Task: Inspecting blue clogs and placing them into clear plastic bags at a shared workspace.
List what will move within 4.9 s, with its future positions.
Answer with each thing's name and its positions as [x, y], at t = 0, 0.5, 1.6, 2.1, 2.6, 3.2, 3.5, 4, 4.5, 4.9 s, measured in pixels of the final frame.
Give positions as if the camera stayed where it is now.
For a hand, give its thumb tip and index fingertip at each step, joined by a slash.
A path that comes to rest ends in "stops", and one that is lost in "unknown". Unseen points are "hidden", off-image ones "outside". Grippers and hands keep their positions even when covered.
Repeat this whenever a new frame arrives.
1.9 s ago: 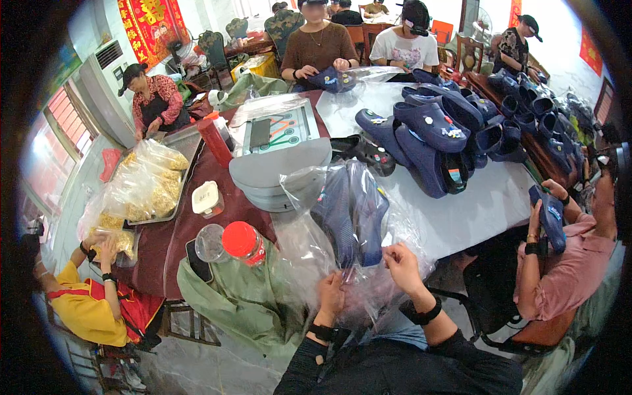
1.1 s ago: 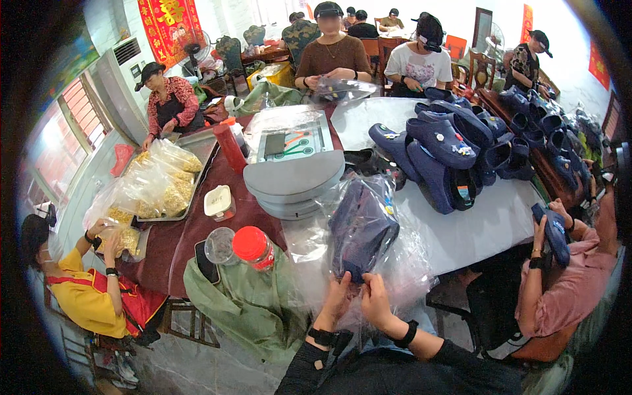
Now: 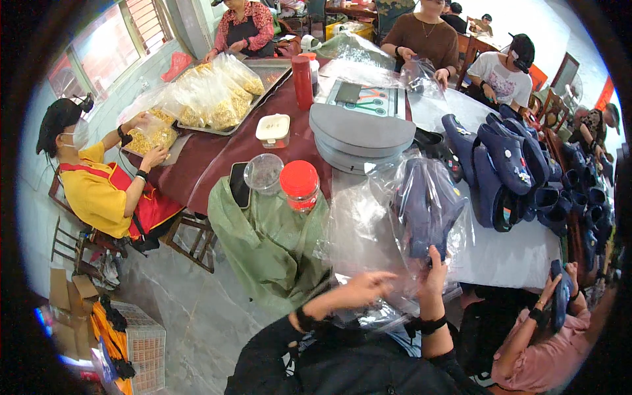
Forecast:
clear bag packed with a pair of blue clogs: [427, 207] [419, 210] [283, 273] hidden hidden hidden hidden hidden hidden hidden
green woven sack: [272, 242] [272, 242] [257, 240] [260, 250] [261, 244] [265, 239] stops
navy clog with blue charms: [560, 294] [560, 294] [560, 294] [560, 294] [560, 294] [560, 294] [499, 252] [488, 273] [460, 273] [421, 308]
left hand: [390, 289]/[394, 277] [299, 262]/[288, 245] [236, 296]/[235, 296] [231, 287]/[231, 292] [273, 299]/[269, 288] [377, 277]/[385, 260] [378, 278]/[384, 259] [383, 271]/[381, 246] [384, 269]/[391, 253] [395, 261]/[395, 241]
right hand: [432, 249]/[440, 241] [432, 267]/[436, 252] [322, 302]/[316, 270] [348, 275]/[350, 251] [381, 271]/[392, 249] [417, 259]/[431, 242] [496, 251]/[517, 255] [498, 276]/[493, 280] [480, 292]/[479, 275] [446, 312]/[434, 299]

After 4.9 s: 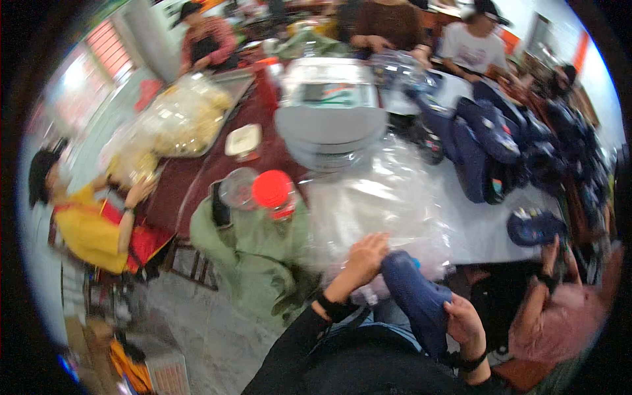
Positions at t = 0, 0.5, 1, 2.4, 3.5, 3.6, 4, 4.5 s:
navy clog with blue charms: [420, 301] [423, 284] [419, 269] [411, 250] [395, 233] [390, 234] [384, 233] [422, 221]
left hand: [388, 254]/[386, 234] [404, 241]/[402, 218] [425, 271]/[435, 248] [396, 265]/[406, 238] [356, 245]/[358, 240] [355, 245]/[357, 241] [357, 248]/[356, 244] [375, 263]/[370, 236]
right hand: [447, 302]/[434, 289] [450, 279]/[441, 282] [451, 266]/[439, 263] [437, 256]/[423, 248] [401, 245]/[394, 236] [375, 265]/[384, 246] [361, 287]/[385, 254] [399, 270]/[417, 251]

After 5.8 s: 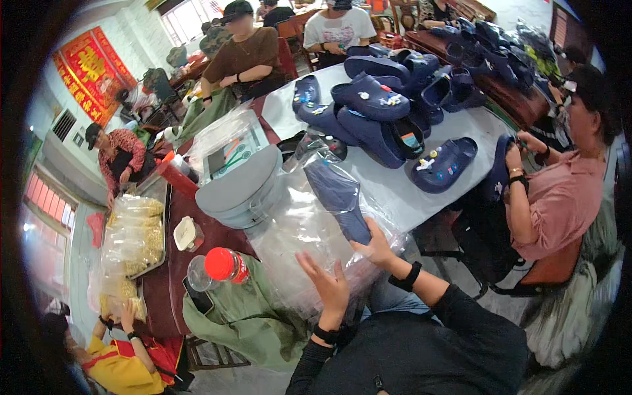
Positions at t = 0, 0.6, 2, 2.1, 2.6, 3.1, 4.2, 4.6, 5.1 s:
navy clog with blue charms: [338, 197] [338, 190] [329, 198] [329, 198] [329, 198] [329, 198] [315, 193] stops
navy clog with white and yellow charms: [443, 165] [443, 165] [434, 174] [435, 190] [402, 259] [382, 256] [351, 244] [348, 241] [336, 244]
clear plastic bag: [324, 217] [320, 211] [321, 220] [324, 221] [316, 219] [304, 221] [300, 227] stops
left hand: [341, 261]/[325, 243] [333, 265]/[320, 253] [332, 265]/[328, 265] [336, 265]/[330, 263] [324, 261]/[318, 251] [346, 262]/[329, 245] [333, 261]/[319, 243] [333, 264]/[319, 246] [326, 265]/[314, 250]
right hand: [352, 242]/[362, 217] [350, 235]/[356, 212] [433, 172]/[447, 165] [432, 182]/[442, 177] [417, 290]/[408, 268] [378, 285]/[377, 262] [339, 264]/[337, 242] [333, 261]/[333, 241] [366, 289]/[357, 268]

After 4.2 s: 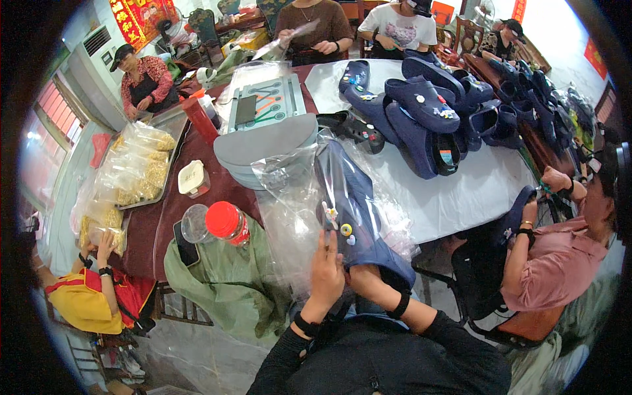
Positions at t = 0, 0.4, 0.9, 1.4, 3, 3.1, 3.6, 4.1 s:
navy clog with blue charms: [344, 180] [344, 178] [343, 176] [344, 176] [338, 195] [341, 193] [350, 196] [349, 194]
navy clog with white and yellow charms: [363, 242] [360, 238] [353, 239] [351, 239] [312, 233] [314, 223] [320, 209] [315, 208]
left hand: [340, 254]/[332, 231] [339, 256]/[331, 235] [331, 256]/[322, 237] [325, 258]/[309, 238] [307, 263]/[309, 256] [316, 263]/[318, 256] [332, 269]/[331, 276] [323, 271]/[330, 274]
right hand: [343, 259]/[347, 236] [337, 253]/[343, 233] [364, 292]/[365, 268] [383, 282]/[396, 268] [333, 297]/[326, 283] [334, 289]/[322, 276] [342, 270]/[335, 258] [335, 271]/[323, 256]

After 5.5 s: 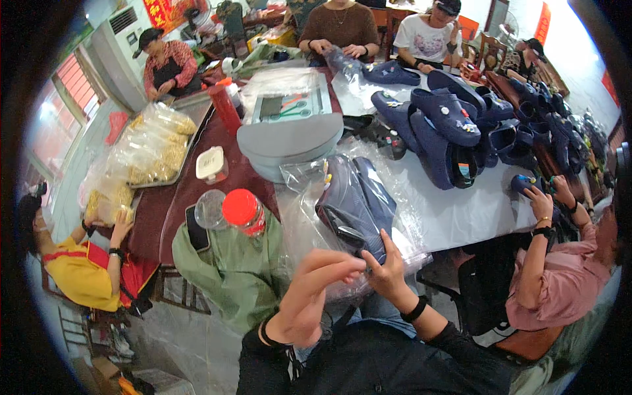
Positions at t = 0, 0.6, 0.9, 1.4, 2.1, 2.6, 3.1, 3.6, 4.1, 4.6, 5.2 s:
green woven sack: [232, 269] [232, 269] [232, 269] [232, 269] [232, 269] [231, 269] [240, 278] [233, 274] [218, 277] [224, 270] [234, 280]
navy clog with blue charms: [376, 196] [375, 196] [374, 196] [376, 194] [375, 189] [382, 206] [353, 231] [275, 273] [261, 291] [245, 296] hidden
navy clog with white and yellow charms: [349, 209] [347, 214] [348, 214] [347, 210] [353, 212] [361, 220] [334, 248] [269, 286] [259, 304] [246, 305] hidden
clear plastic bag: [346, 209] [344, 217] [345, 217] [346, 214] [351, 214] [364, 214] [340, 225] [272, 280] [258, 300] [245, 300] hidden
right hand: [369, 264]/[362, 252] [368, 264]/[361, 254] [368, 264]/[362, 255] [369, 262]/[362, 255] [370, 258]/[377, 237] [394, 250]/[430, 217] [397, 251]/[392, 229] [311, 310]/[329, 255] [294, 316]/[291, 268] [258, 316]/[246, 278] [309, 330]/[312, 323]

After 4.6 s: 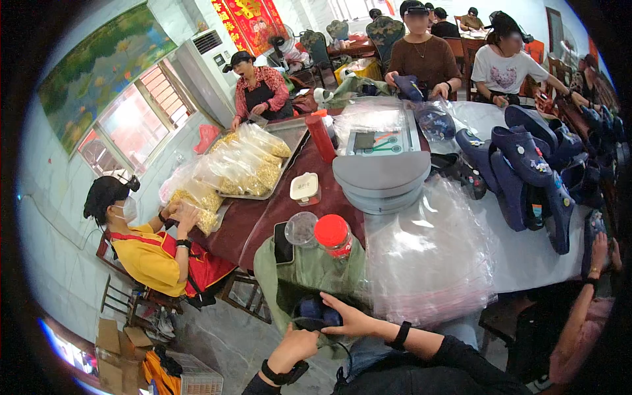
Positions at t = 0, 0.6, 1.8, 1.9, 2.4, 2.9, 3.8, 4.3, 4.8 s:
green woven sack: [308, 281] [316, 291] [410, 277] stops
navy clog with pink and white charms: [594, 237] [594, 237] [594, 237] [594, 237] [594, 237] [594, 237] [582, 240] [584, 241] [481, 247]
left hand: [311, 346]/[315, 341] [292, 342]/[291, 339] [415, 290]/[417, 275] [415, 290]/[417, 274] [414, 292]/[417, 276] [410, 291]/[413, 274] [409, 290]/[413, 274] [414, 291]/[418, 274] [406, 296]/[409, 285]
right hand: [324, 329]/[323, 294] [366, 352]/[371, 347] [439, 296]/[440, 285] [441, 293]/[443, 283] [507, 253]/[512, 240] [524, 255]/[531, 243] [561, 270]/[565, 267] [545, 285]/[552, 283] [471, 308]/[480, 298]

